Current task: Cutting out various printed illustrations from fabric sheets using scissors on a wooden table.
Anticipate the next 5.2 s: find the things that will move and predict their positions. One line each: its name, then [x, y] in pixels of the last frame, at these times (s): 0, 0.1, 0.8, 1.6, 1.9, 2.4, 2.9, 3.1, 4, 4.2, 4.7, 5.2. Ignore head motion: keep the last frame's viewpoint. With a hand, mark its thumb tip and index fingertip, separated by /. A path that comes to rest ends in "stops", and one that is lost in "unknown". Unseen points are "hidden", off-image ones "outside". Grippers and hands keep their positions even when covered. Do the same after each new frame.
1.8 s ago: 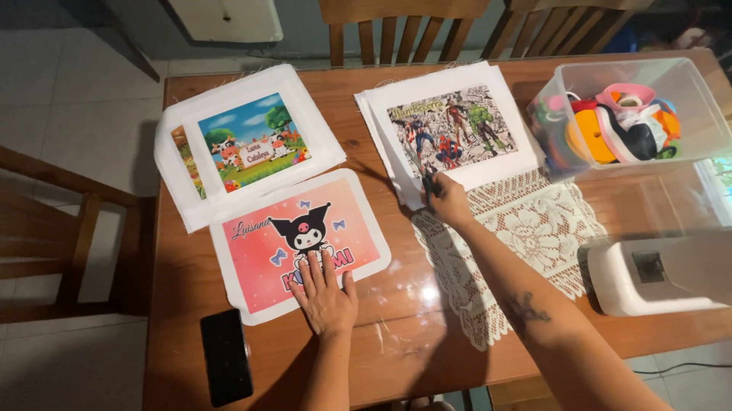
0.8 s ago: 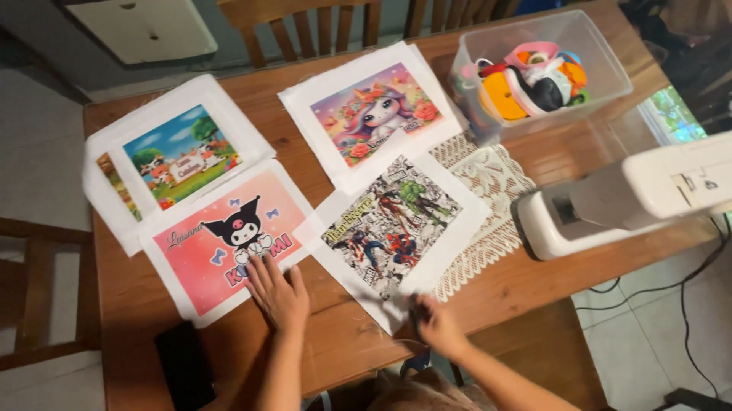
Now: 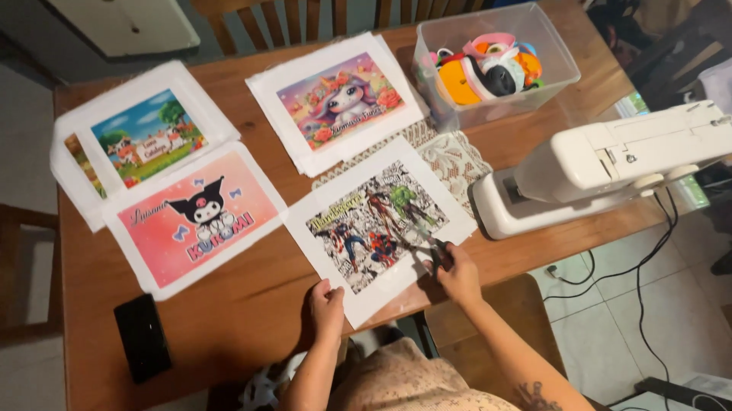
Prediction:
black-handled scissors: [435, 245] [437, 274] [416, 352] [386, 353] [383, 352] [383, 352] [383, 351] [381, 348] [375, 346] [373, 344] [370, 341] [364, 335]
left hand: [338, 288]/[326, 281] [339, 301]/[327, 292] [348, 311]/[347, 319] [353, 318]/[350, 323] [353, 321]/[351, 325] [356, 322]/[352, 324] [357, 324]/[354, 326] [358, 327]/[357, 329] [359, 333]/[359, 338] [357, 337]/[359, 340] [359, 338]/[362, 340] [360, 342]/[364, 342]
right hand: [429, 263]/[444, 247] [427, 293]/[433, 290] [417, 371]/[420, 385] [380, 374]/[394, 383] [377, 376]/[393, 386] [376, 376]/[395, 387] [375, 374]/[396, 385] [374, 373]/[396, 382] [369, 370]/[394, 379] [367, 369]/[391, 377] [370, 368]/[389, 373] [370, 361]/[380, 365]

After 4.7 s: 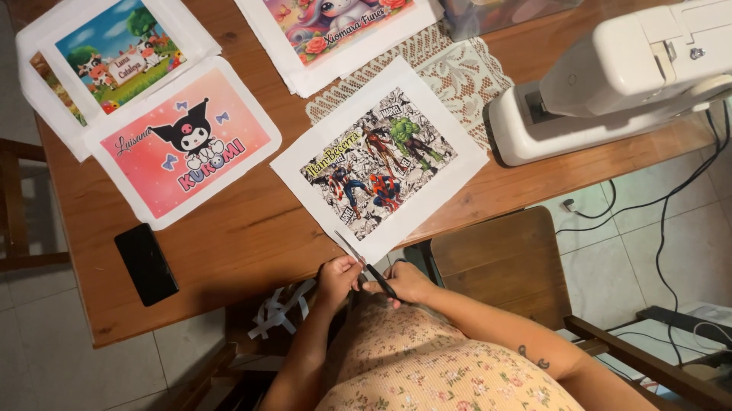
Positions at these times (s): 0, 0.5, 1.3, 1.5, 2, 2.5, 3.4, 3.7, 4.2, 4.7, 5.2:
black-handled scissors: [368, 267] [362, 261] [354, 257] [351, 255] [347, 253] [340, 248] [329, 241] [322, 238] [311, 235] [307, 234] [302, 232]
superhero print fabric sheet: [379, 163] [379, 167] [378, 171] [378, 174] [377, 174] [377, 177] [379, 179] [378, 179] stops
thin white fabric strip: hidden hidden hidden hidden hidden hidden [370, 281] [368, 277] [362, 274] [355, 272] [350, 269]
left hand: [360, 265]/[363, 267] [361, 269]/[365, 269] [357, 275]/[362, 283] [357, 279]/[360, 284] [362, 277]/[365, 291] [368, 278]/[369, 285] [372, 285]/[373, 290] [372, 285]/[374, 287] [373, 290]/[373, 290] stops
right hand: [368, 292]/[387, 297] [368, 286]/[378, 289] [361, 277]/[367, 286] [361, 278]/[368, 286] [359, 273]/[367, 280] [345, 264]/[359, 277] [332, 258]/[347, 268] [322, 254]/[344, 265] [312, 256]/[331, 261] [308, 253]/[330, 256] [312, 249]/[327, 261]

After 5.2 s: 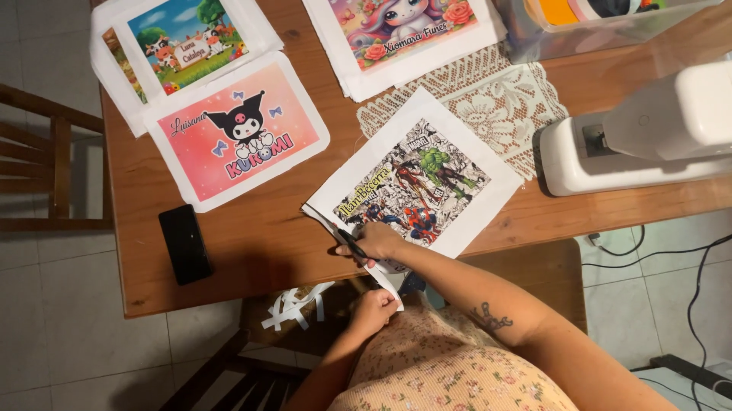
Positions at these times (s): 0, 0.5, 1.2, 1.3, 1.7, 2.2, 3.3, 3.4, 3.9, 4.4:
black-handled scissors: [341, 233] [337, 231] [346, 244] [353, 244] [408, 199] [437, 192] [443, 230] [449, 221] [438, 218] [456, 271]
superhero print fabric sheet: [412, 192] [413, 194] [412, 196] [413, 195] [410, 199] [416, 196] [430, 188] [434, 182] [422, 178] [422, 173]
thin white fabric strip: [377, 275] [372, 272] [344, 299] [325, 302] [280, 342] hidden hidden hidden hidden hidden
left hand: [397, 303]/[396, 302] [399, 305]/[397, 311] [352, 328]/[342, 346] [317, 342]/[312, 351] [270, 348]/[266, 353] [385, 279]/[377, 257] [384, 187]/[383, 160] [383, 188]/[385, 150] [393, 225]/[385, 194] [359, 254]/[348, 246]
right hand: [349, 251]/[361, 265] [330, 248]/[355, 253] [344, 268]/[365, 261] [356, 268]/[384, 262] [433, 218]/[428, 207] [446, 215]/[459, 190] [446, 254]/[458, 237] [437, 242]/[457, 229] [434, 237]/[457, 222] [457, 298]/[472, 303]

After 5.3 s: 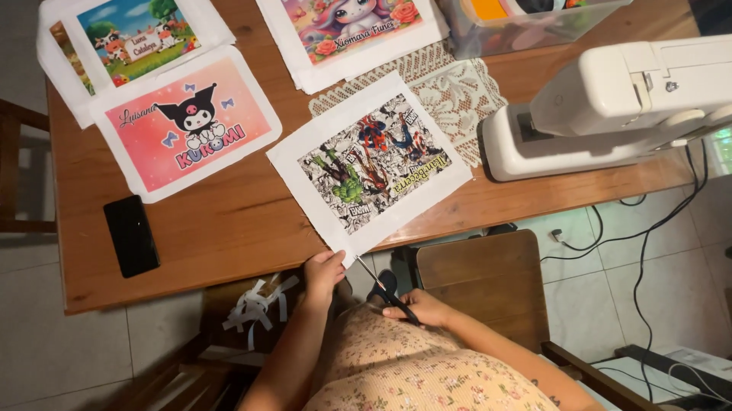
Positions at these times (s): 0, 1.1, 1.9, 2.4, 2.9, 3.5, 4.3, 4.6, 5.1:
black-handled scissors: [387, 293] [374, 285] [372, 288] [370, 280] [366, 275] [365, 272] [358, 267] [357, 267] [353, 263]
left hand: [346, 250]/[334, 252] [347, 254]/[342, 255] [348, 255]/[342, 256] [351, 257]/[347, 257] [351, 260]/[349, 259] [353, 264]/[350, 261] [355, 272]/[356, 264] [357, 274]/[358, 267] [354, 280]/[358, 276]
right hand: [386, 314]/[403, 318] [366, 303]/[384, 311] [366, 306]/[388, 315] [358, 301]/[380, 310] [355, 298]/[377, 305] [355, 294]/[378, 301] [355, 290]/[370, 295] [362, 290]/[368, 290] [357, 287]/[363, 289]

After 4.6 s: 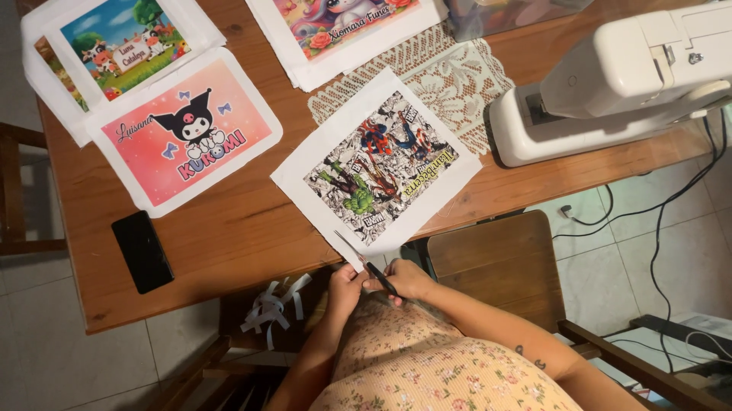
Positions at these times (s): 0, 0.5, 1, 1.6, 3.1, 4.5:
black-handled scissors: [369, 266] [365, 262] [360, 258] [352, 253] [338, 248] [316, 234]
superhero print fabric sheet: [381, 168] [382, 172] [382, 175] [381, 176] [380, 181] [377, 183]
wider white fabric strip: hidden [349, 258] [344, 253] [339, 250] [365, 281] [356, 272]
left hand: [370, 272]/[370, 264] [367, 277]/[370, 272] [371, 282]/[372, 281] [377, 282]/[379, 280] [378, 289]/[375, 287] [380, 290]/[376, 291]
right hand: [377, 289]/[383, 288] [371, 287]/[377, 288] [360, 282]/[373, 286] [349, 274]/[367, 279] [332, 267]/[354, 270] [311, 257]/[336, 261]

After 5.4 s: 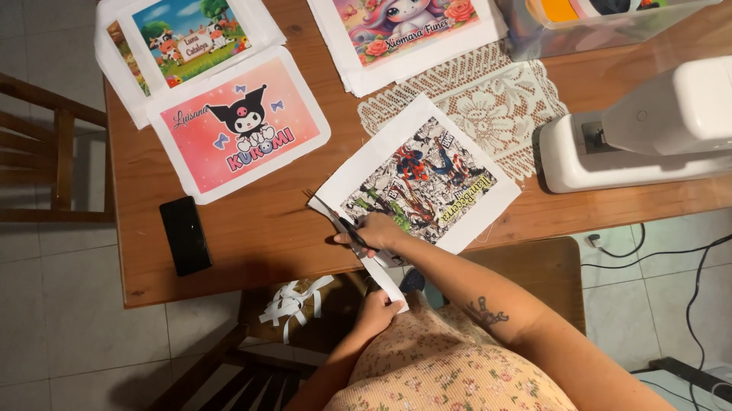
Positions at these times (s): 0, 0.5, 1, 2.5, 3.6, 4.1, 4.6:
black-handled scissors: [342, 223] [338, 220] [403, 206] [460, 284] [433, 299] [422, 292] [421, 292]
superhero print fabric sheet: [419, 190] [419, 191] [421, 190] [422, 166] stops
wider white fabric strip: [373, 268] [373, 273] [298, 317] hidden hidden hidden hidden
left hand: [401, 303]/[398, 301] [402, 314]/[397, 311] [294, 339]/[290, 341] [387, 226]/[372, 228] [395, 249]/[379, 252] [397, 252]/[381, 256] [399, 253]/[383, 258]
right hand: [339, 242]/[358, 247] [338, 244]/[354, 249] [425, 223]/[424, 207] [454, 310]/[463, 317] [431, 318]/[445, 326] [412, 309]/[427, 320] [408, 308]/[425, 320]

